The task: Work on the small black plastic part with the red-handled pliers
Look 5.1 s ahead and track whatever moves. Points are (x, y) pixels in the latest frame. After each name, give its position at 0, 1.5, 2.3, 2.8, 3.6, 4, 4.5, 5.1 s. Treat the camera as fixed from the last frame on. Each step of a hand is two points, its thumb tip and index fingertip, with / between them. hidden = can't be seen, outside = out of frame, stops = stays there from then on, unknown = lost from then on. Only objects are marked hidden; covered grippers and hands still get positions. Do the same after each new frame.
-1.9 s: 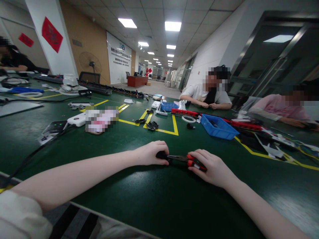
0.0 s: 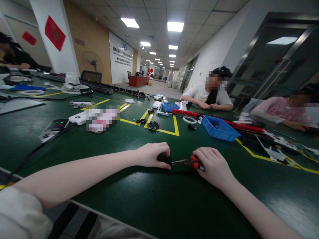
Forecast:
red-handled pliers: (191, 163) (181, 147) (181, 148) stops
small black plastic part: (164, 159) (163, 152) (163, 152) stops
left hand: (170, 169)/(167, 158) (169, 160)/(168, 153) (168, 159)/(168, 152) (168, 157)/(167, 152) (171, 158)/(168, 155) (170, 158)/(167, 151) stops
right hand: (200, 163)/(193, 155) (184, 148)/(182, 145) (183, 149)/(183, 148) (180, 152)/(183, 151) (176, 154)/(182, 151) (176, 153)/(182, 150) (176, 152)/(183, 152) (176, 151)/(182, 149)

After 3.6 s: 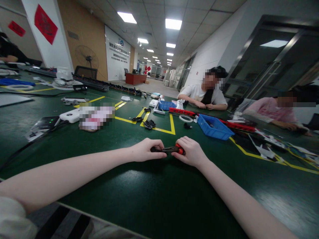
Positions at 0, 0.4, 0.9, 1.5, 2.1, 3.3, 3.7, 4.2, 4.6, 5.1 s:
left hand: (166, 156)/(163, 153) (166, 156)/(162, 149) (165, 155)/(160, 148) (166, 154)/(161, 149) (164, 149)/(160, 143) (162, 151)/(160, 144) (161, 150)/(161, 143) (163, 150)/(162, 143) (163, 150)/(163, 144) (163, 152)/(163, 147)
right hand: (171, 152)/(177, 149) (172, 151)/(178, 149) (171, 150)/(178, 150) (171, 150)/(178, 147) (172, 146)/(179, 144) (171, 146)/(179, 145) (171, 145)/(179, 144) (171, 145)/(180, 146) (173, 146)/(180, 146) (176, 148)/(180, 148)

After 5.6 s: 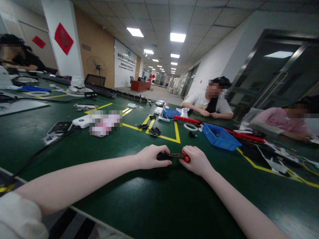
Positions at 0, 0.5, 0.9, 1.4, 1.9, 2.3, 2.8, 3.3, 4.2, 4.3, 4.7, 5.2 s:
left hand: (171, 164)/(168, 156) (170, 161)/(169, 158) (169, 163)/(169, 154) (170, 162)/(168, 153) (170, 163)/(168, 154) (171, 163)/(171, 156) (171, 164)/(170, 157) (169, 166)/(170, 157) (170, 170)/(169, 156) (171, 169)/(169, 157) (170, 172)/(171, 155) (170, 180)/(172, 155)

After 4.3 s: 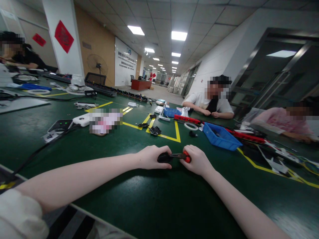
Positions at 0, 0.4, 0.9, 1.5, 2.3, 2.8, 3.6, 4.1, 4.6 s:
left hand: (171, 168)/(170, 156) (170, 171)/(172, 155) (171, 179)/(173, 154) (167, 181)/(178, 154) (171, 173)/(170, 156) (171, 172)/(169, 155) (169, 174)/(169, 153) (168, 170)/(168, 153) (166, 163)/(170, 153)

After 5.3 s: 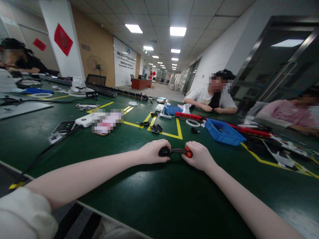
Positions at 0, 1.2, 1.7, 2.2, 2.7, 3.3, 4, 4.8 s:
red-handled pliers: (186, 151) (186, 154) (186, 153) (186, 154) (186, 155) (186, 154) (185, 153) (194, 151)
left hand: (168, 159)/(170, 151) (170, 164)/(172, 155) (172, 164)/(171, 156) (171, 165)/(172, 155) (170, 163)/(173, 155) (171, 163)/(174, 155) (172, 161)/(171, 154) (167, 151)/(168, 152)
right hand: (183, 154)/(188, 153) (184, 156)/(188, 154) (185, 155)/(188, 154) (185, 157)/(188, 155) (185, 157)/(188, 156) (185, 157)/(189, 156) (183, 155)/(187, 154) (194, 155)/(196, 147)

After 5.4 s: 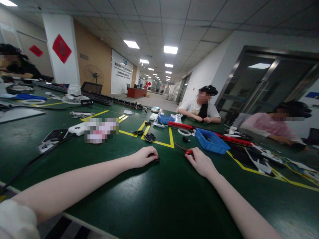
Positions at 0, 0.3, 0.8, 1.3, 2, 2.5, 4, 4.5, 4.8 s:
red-handled pliers: (187, 151) (181, 155) (177, 158) stops
left hand: (157, 157)/(157, 159) (157, 156)/(157, 157) (157, 156)/(158, 157) (157, 159)/(157, 158) (158, 157)/(159, 159) (160, 156)/(159, 158) (162, 158)/(161, 160) (160, 154)/(163, 154) (161, 163)/(163, 154)
right hand: (187, 154)/(189, 154) (181, 159)/(183, 152) (177, 163)/(176, 154) (174, 165)/(174, 158) (175, 163)/(176, 158) (178, 163)/(177, 159) stops

